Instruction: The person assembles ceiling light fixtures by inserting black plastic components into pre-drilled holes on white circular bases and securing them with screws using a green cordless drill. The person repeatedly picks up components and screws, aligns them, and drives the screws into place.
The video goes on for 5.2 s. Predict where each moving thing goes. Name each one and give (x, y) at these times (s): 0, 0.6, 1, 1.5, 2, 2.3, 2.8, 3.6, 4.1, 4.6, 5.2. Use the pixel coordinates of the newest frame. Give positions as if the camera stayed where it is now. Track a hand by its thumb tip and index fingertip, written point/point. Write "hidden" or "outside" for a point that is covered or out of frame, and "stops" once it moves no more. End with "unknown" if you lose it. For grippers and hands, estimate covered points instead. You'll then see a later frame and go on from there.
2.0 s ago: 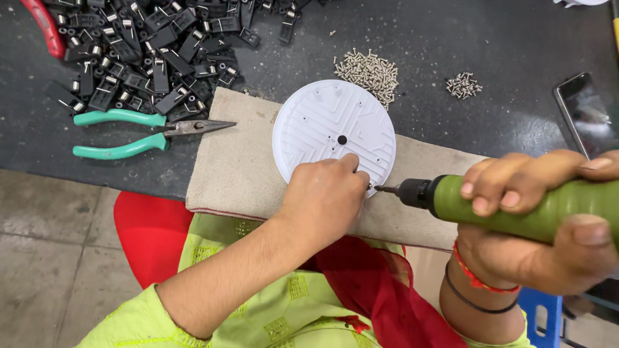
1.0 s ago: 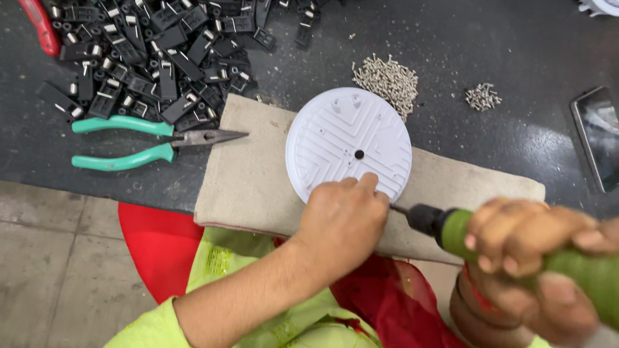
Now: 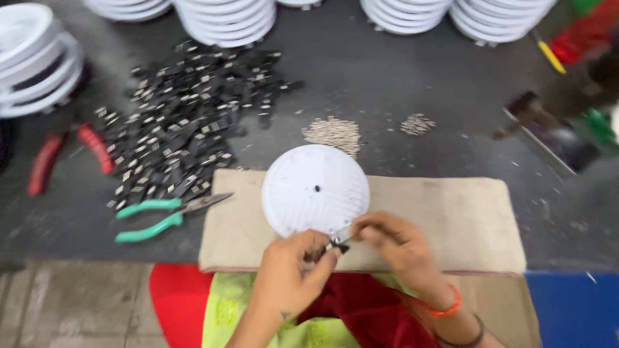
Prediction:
black plastic spring clip: (335, 244) (335, 255) (330, 272) (335, 266) (344, 262) (352, 291) (364, 271) (351, 234) (344, 231) (341, 232) (346, 231)
left hand: (334, 252)/(326, 249) (340, 260)/(333, 253) (341, 277)/(336, 269) (347, 270)/(340, 266) (337, 268)/(342, 264) (336, 293)/(344, 292) (346, 263)/(339, 262) (334, 234)/(332, 231) (340, 236)/(333, 234) (338, 234)/(329, 235) (343, 235)/(334, 233)
right hand: (369, 233)/(358, 228) (350, 262)/(348, 246) (355, 272)/(355, 262) (366, 217)/(367, 210) (349, 274)/(343, 264) (360, 299)/(363, 302) (349, 276)/(364, 277) (354, 255)/(366, 255) (423, 137)/(419, 130) (419, 143)/(415, 136) (421, 153)/(416, 147)

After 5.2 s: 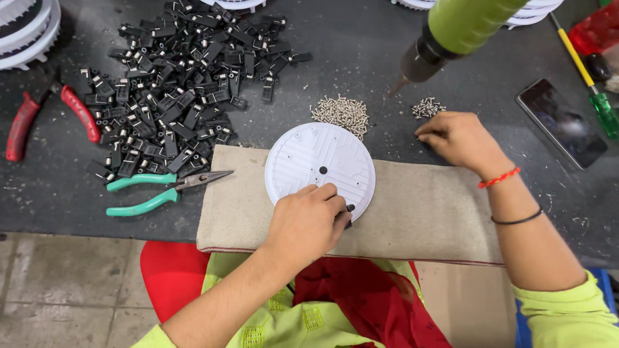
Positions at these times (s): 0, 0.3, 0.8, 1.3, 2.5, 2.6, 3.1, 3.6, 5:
green electric screwdriver: (459, 27) (459, 27) (459, 27) (459, 27) (459, 27) (459, 27) (459, 27) (599, 68) (491, 214)
black plastic spring clip: (349, 214) (351, 213) (357, 211) (357, 210) (362, 207) (364, 206) (364, 204) (347, 216) hidden
right hand: (424, 138)/(420, 132) (418, 133)/(421, 127) (419, 135)/(413, 128) (397, 132)/(397, 128) (369, 215)/(366, 205) (368, 210)/(365, 202) (425, 160)/(413, 166) outside/(542, 38) (500, 224)/(505, 211)

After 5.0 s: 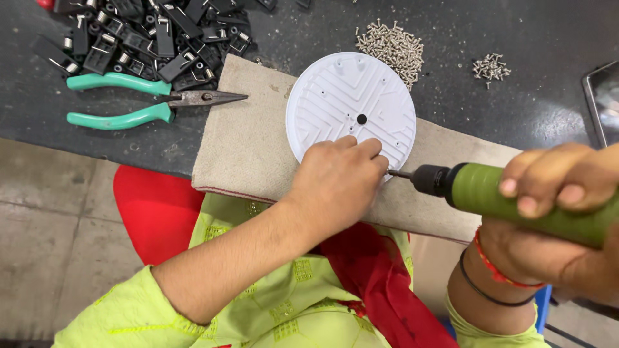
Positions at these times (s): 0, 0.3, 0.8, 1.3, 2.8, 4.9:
green electric screwdriver: (522, 200) (520, 210) (541, 191) outside stops
white circular light base: (351, 116) (349, 114) (350, 119) (349, 128) outside hidden
black plastic spring clip: hidden hidden (378, 169) (356, 164) (411, 115) (399, 117)
left hand: (373, 180)/(369, 178) (370, 184)/(369, 182) (375, 181)/(364, 176) (381, 183)/(375, 171) outside (191, 75)/(159, 26)
right hand: (566, 222)/(571, 208) (560, 249)/(573, 223) (555, 199)/(586, 148) (474, 167)/(484, 136) (438, 137)/(445, 130) (420, 123)/(427, 112)

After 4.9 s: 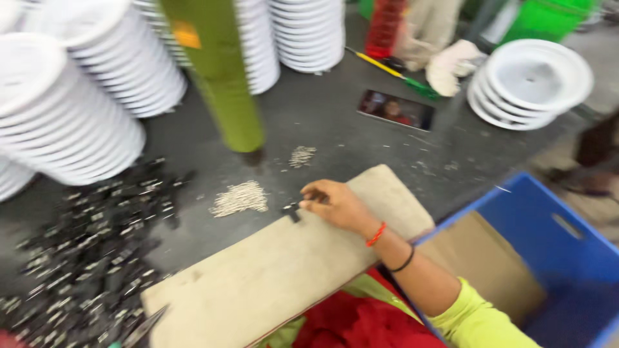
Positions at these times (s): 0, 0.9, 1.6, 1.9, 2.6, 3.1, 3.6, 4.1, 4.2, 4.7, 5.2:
black plastic spring clip: (293, 211) (264, 193) (262, 193) (265, 195) (265, 193) hidden hidden hidden hidden hidden hidden
large pile of silver screws: (240, 198) (240, 198) (240, 198) (240, 198) (240, 198) (240, 198) (249, 196) (244, 199) (236, 204) (254, 198) (266, 196)
left hand: (130, 316)/(97, 307) (272, 199)/(261, 187) (264, 197)/(253, 183) (266, 199)/(257, 183) (265, 201)/(258, 182) (164, 211)/(141, 198) (225, 196)/(210, 183) (216, 186)/(214, 173) (191, 188)/(191, 174) (187, 188)/(189, 178) (246, 192)/(245, 178)
right hand: (303, 205)/(304, 194) (275, 189)/(268, 187) (285, 189)/(273, 182) (285, 188)/(273, 182) (276, 192)/(272, 185) (295, 166)/(294, 159) (289, 170)/(279, 167) (247, 182)/(239, 178) (233, 201)/(227, 190) (250, 191)/(244, 185) (274, 180)/(254, 181)

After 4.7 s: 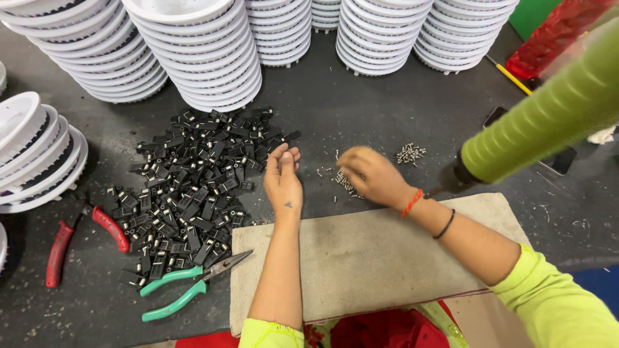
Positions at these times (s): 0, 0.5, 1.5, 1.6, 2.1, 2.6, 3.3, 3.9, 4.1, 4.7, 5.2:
large pile of silver screws: (346, 180) (355, 181) (354, 176) (351, 182) (358, 180) (358, 180) (358, 180) (358, 180) (358, 180) (352, 185) (355, 189)
left hand: (286, 148)/(288, 138) (336, 171)/(338, 156) (287, 159)/(291, 148) (289, 158)/(293, 147) (286, 160)/(288, 149) (284, 159)/(287, 148) (287, 157)/(288, 147) (287, 157)/(288, 147) (287, 157)/(289, 147) (288, 156)/(290, 146) (272, 153)/(273, 142)
right hand: (343, 171)/(339, 163) (369, 169)/(348, 163) (338, 195)/(335, 186) (359, 186)/(352, 179) (394, 188)/(380, 182) (385, 175)/(383, 169) (381, 173)/(382, 170) (383, 175)/(386, 172) (380, 196)/(376, 196) (359, 182)/(346, 182) (342, 183)/(341, 179)

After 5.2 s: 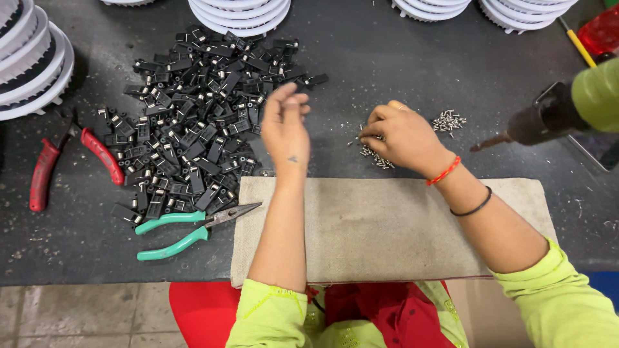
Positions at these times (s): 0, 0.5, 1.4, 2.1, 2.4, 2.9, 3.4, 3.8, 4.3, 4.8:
large pile of silver screws: (377, 153) (376, 154) (388, 138) stops
pile of black plastic clips: (198, 121) (198, 121) (198, 121) (198, 121) (198, 121) (195, 120) (222, 110) (216, 122) (216, 135) (227, 132)
left hand: (291, 97)/(294, 84) (247, 95)/(249, 78) (229, 193)/(234, 180) (220, 196)/(224, 185) (243, 161)/(237, 147) (290, 83)/(285, 70) outside (236, 27)/(229, 26) (218, 67)/(230, 76) (255, 48)/(251, 63)
right hand: (364, 143)/(363, 138) (364, 143)/(365, 141) (350, 220)/(339, 218) (365, 287)/(347, 286) (442, 199)/(435, 190) (438, 197)/(437, 188) (314, 84)/(320, 64) (241, 71)/(251, 46) (298, 79)/(291, 79) (250, 88)/(241, 76)

